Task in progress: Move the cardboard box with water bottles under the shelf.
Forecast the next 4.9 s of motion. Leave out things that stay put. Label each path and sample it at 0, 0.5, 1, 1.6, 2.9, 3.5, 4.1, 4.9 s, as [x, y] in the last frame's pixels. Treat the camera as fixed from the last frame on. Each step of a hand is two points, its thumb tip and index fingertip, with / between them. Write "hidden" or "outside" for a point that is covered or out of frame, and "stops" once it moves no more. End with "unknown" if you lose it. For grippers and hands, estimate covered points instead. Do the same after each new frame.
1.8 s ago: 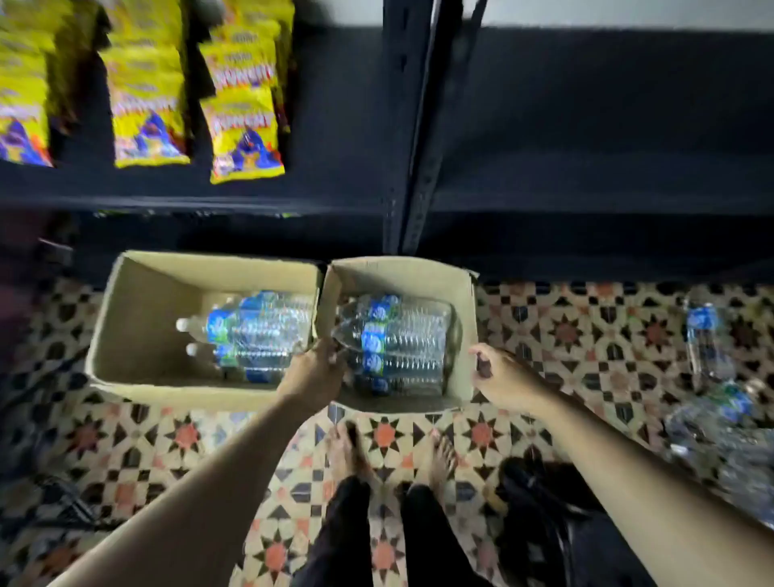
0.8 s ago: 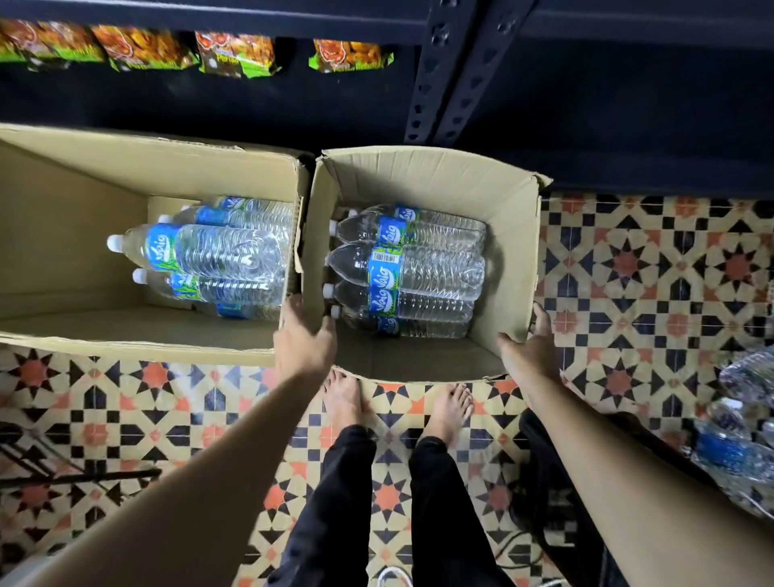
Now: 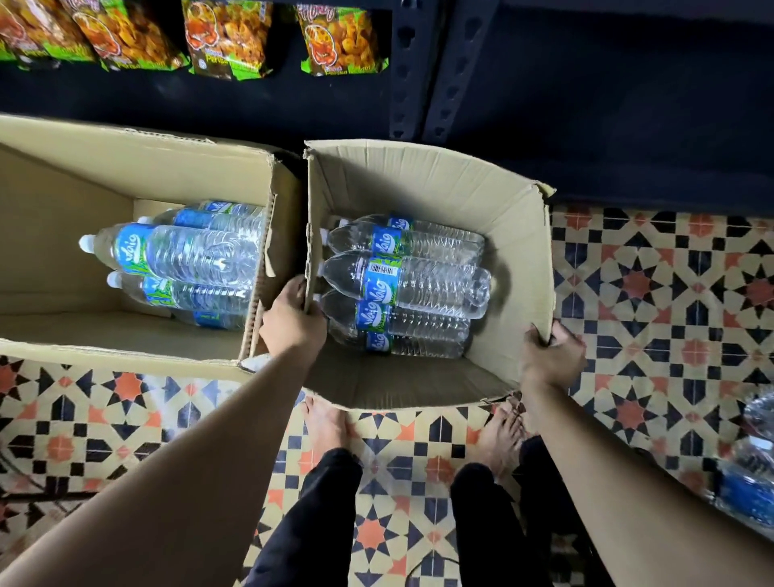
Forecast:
squarish worn cardboard box: [427, 276] [426, 283] [431, 286] [530, 313] [758, 293] [744, 296] outside [693, 308]
left hand: [312, 298]/[305, 278] [326, 303]/[318, 283] [315, 299]/[311, 315] [405, 324]/[404, 337] [645, 287]/[642, 290] [625, 298]/[600, 297] [659, 280]/[630, 273] [172, 238]/[175, 214]
right hand: [530, 331]/[533, 324] [545, 317]/[550, 322] [551, 304]/[552, 321] [648, 328]/[651, 349] outside outside outside [343, 255]/[365, 230]

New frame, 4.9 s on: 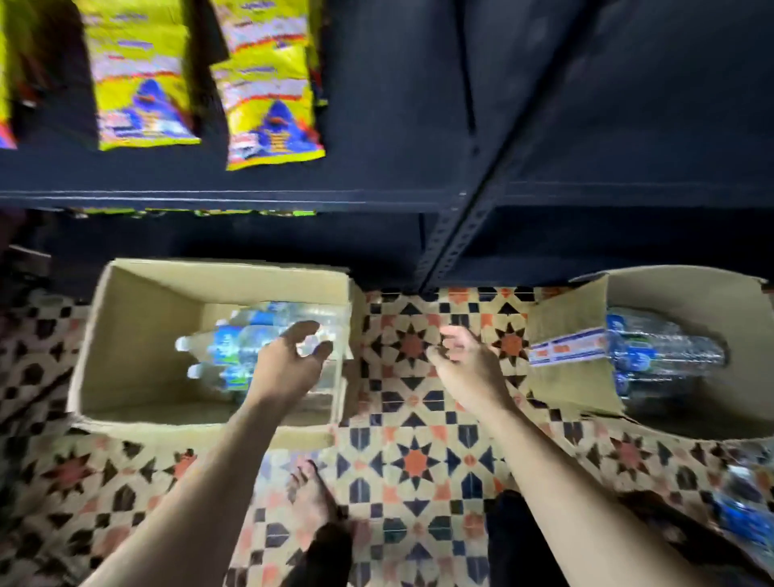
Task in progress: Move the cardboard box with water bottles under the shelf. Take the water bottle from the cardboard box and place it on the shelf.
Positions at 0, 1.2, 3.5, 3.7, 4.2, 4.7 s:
rectangular cardboard box: [215, 351] [241, 347] [457, 355] [457, 356] [443, 355] [443, 355]
left hand: [317, 340]/[310, 324] [114, 355]/[98, 362] [463, 462]/[452, 436] [471, 458]/[466, 435] unknown
right hand: [421, 342]/[429, 325] [339, 347]/[355, 353] [593, 351]/[599, 366] [597, 354]/[600, 366] [610, 403]/[600, 388] [757, 437]/[724, 420]

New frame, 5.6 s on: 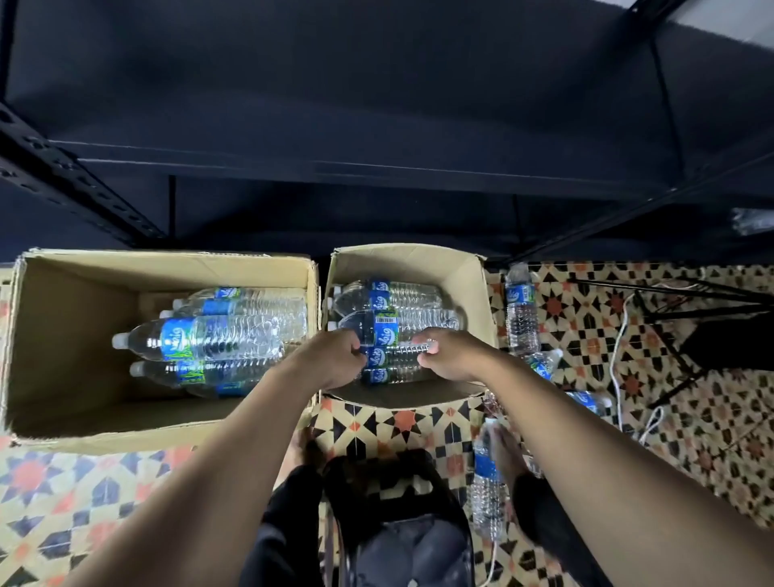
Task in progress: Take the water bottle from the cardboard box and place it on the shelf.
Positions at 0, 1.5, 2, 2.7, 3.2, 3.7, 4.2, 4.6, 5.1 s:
blue-label water bottle: [399, 327] [399, 327] [396, 327] [406, 306] [416, 310] [466, 311] [639, 277] [723, 162] [735, 50]
blue-label water bottle: [393, 355] [393, 355] [390, 353] [387, 350] [394, 341] [415, 311] [566, 251] [632, 131] [661, 29]
left hand: [365, 353]/[362, 343] [391, 370]/[385, 367] unknown
right hand: [424, 356]/[411, 337] [416, 356]/[404, 314] [408, 348]/[398, 304] [413, 330]/[412, 280] [415, 329]/[423, 293] [446, 331]/[469, 296] [585, 290]/[644, 250] [652, 178]/[737, 132] [663, 68]/[733, 36]

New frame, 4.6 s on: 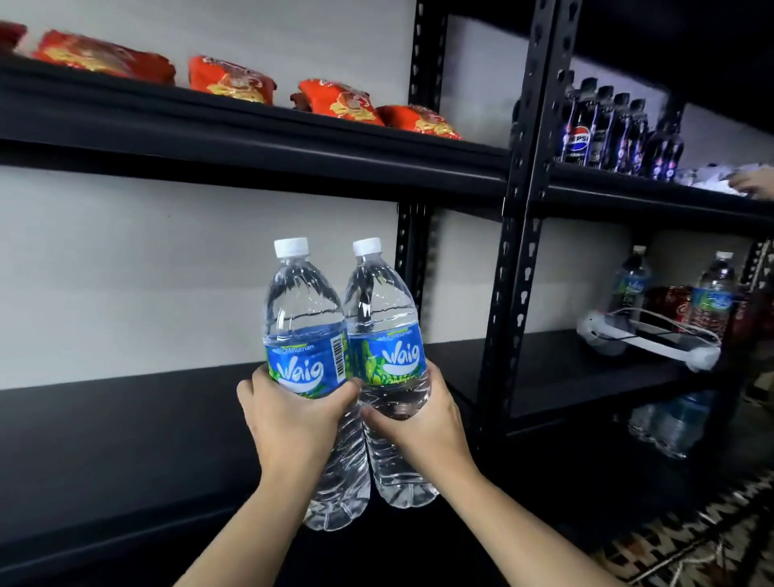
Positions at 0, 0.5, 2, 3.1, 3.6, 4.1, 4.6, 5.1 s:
blue-label water bottle: [391, 375] [373, 325] [375, 301] stops
blue-label water bottle: [312, 385] [309, 330] [303, 300] [319, 306] [320, 303] stops
left hand: [355, 379]/[301, 369] [345, 320]/[301, 318] [332, 307]/[292, 292] [343, 315]/[301, 293] [339, 358]/[302, 338] [335, 370]/[305, 350] stops
right hand: [358, 412]/[401, 358] [346, 350]/[382, 323] [352, 330]/[378, 309] [363, 377]/[388, 361] stops

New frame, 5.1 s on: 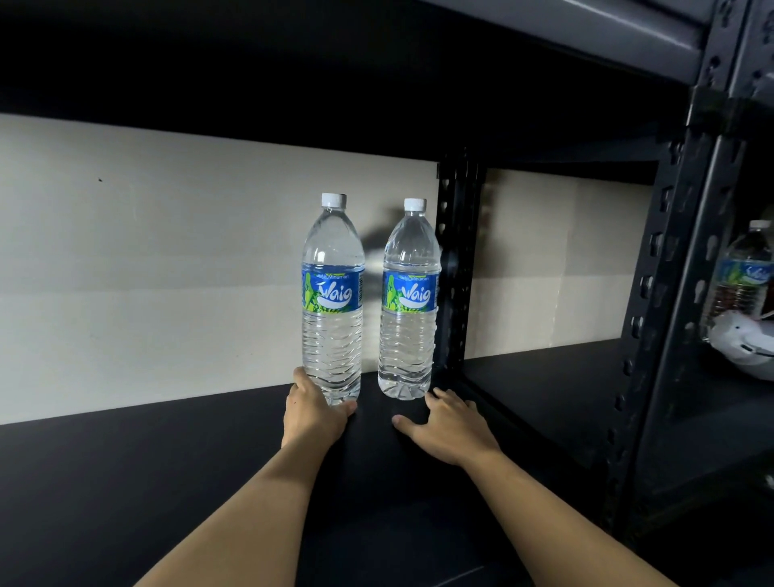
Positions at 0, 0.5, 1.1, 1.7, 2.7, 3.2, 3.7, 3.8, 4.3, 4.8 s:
left hand: [352, 397]/[309, 376] [353, 397]/[309, 375] [334, 448]/[296, 404] outside outside outside unknown
right hand: [394, 416]/[427, 388] [395, 414]/[426, 388] [417, 413]/[429, 419] outside outside outside outside outside unknown

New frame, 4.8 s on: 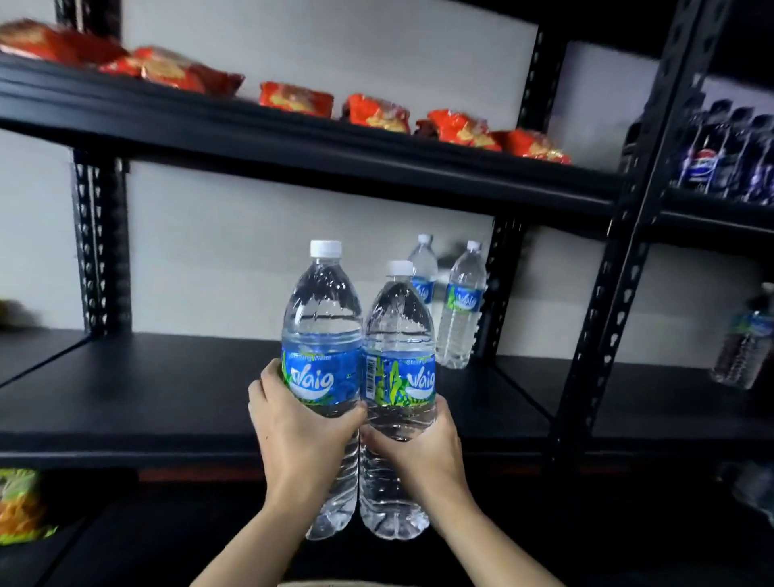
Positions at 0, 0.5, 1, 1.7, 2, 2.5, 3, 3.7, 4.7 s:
blue-label water bottle: [398, 399] [380, 325] [365, 291] [356, 294] stops
blue-label water bottle: [323, 390] [326, 315] [307, 284] [297, 281] [291, 278] [289, 278] [298, 284] [307, 281] [299, 284]
left hand: [364, 406]/[294, 359] [355, 339]/[297, 307] [333, 310]/[286, 286] [320, 306]/[276, 279] [313, 304]/[269, 276] [312, 305]/[269, 275] [318, 309]/[277, 279] [324, 299]/[287, 276] [311, 346]/[280, 337]
right hand: [355, 432]/[404, 397] [345, 345]/[387, 329] [341, 310]/[377, 296] [334, 316]/[368, 299] [336, 317]/[370, 299] [333, 323]/[374, 299] [343, 372]/[371, 360] stops

